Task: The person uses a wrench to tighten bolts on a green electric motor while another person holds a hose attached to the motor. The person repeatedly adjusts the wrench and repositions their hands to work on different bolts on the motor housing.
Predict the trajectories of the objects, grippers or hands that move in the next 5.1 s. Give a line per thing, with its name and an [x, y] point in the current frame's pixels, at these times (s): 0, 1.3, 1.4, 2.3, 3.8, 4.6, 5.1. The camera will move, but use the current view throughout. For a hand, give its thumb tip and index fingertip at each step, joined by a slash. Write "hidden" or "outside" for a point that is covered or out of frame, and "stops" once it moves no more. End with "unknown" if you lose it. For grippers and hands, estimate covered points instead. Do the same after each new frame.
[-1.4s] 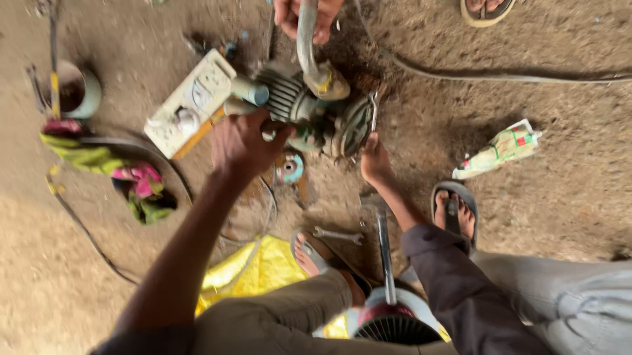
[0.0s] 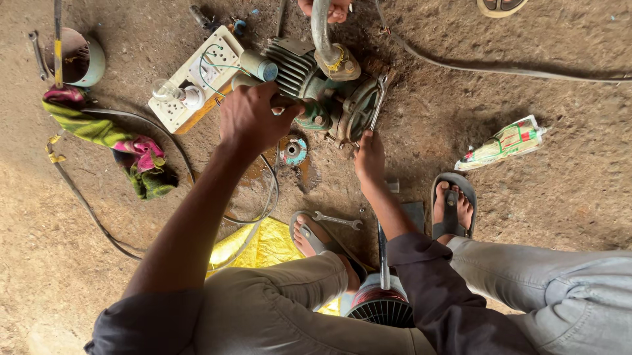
long silver ring wrench: [374, 116] [377, 115] [378, 115] [355, 175] [348, 180] [329, 171] [323, 175]
left hand: [298, 104]/[279, 107] [300, 104]/[282, 106] [300, 105]/[280, 107] [302, 106]/[282, 107] [316, 104]/[295, 100] [283, 103]/[266, 107] [286, 102]/[265, 108]
right hand: [369, 133]/[359, 139] [373, 129]/[366, 133] [374, 128]/[366, 133] [361, 175]/[349, 190] [344, 187]/[339, 201] [327, 179]/[318, 197] [321, 180]/[311, 202]

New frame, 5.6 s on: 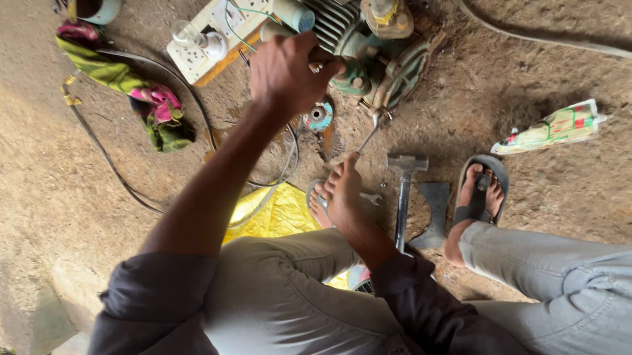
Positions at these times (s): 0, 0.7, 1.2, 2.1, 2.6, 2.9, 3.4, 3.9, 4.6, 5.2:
long silver ring wrench: [359, 150] [361, 149] [392, 131] [393, 112] [425, 112] [416, 116] [412, 112] [406, 116] [381, 122] [387, 108]
left hand: [336, 58]/[317, 59] [335, 61]/[313, 63] [338, 61]/[316, 62] [336, 62]/[316, 65] [337, 61]/[320, 62] [338, 60]/[321, 59] [336, 60]/[318, 63] [338, 63]/[316, 63] [402, 134]/[396, 126] [389, 149]/[378, 128]
right hand: [357, 153]/[342, 174] [355, 158]/[341, 170] [388, 140]/[371, 154] [393, 122]/[386, 139] [419, 116]/[406, 132] [414, 120]/[402, 136] [410, 114]/[398, 135] [399, 115]/[395, 123] [316, 111]/[325, 106] [355, 117]/[355, 126]

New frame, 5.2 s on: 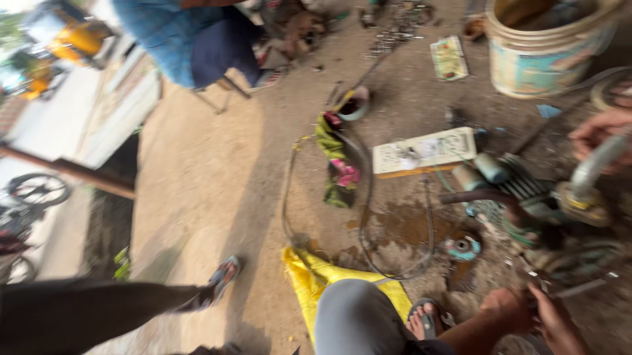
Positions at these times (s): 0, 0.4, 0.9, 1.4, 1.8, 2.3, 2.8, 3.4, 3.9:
long silver ring wrench: [567, 293] [560, 346] [568, 317] [562, 315] [559, 318] [554, 317] [559, 328] [551, 321] [555, 330]
left hand: [543, 330]/[543, 303] outside [544, 328]/[521, 341] [533, 322]/[513, 333] [536, 327]/[519, 332] [528, 320]/[513, 333] [546, 335]/[524, 347] [535, 329]/[516, 344] [535, 336]/[522, 348]
right hand: [524, 274]/[516, 282] outside outside outside outside outside outside outside/[613, 350] outside

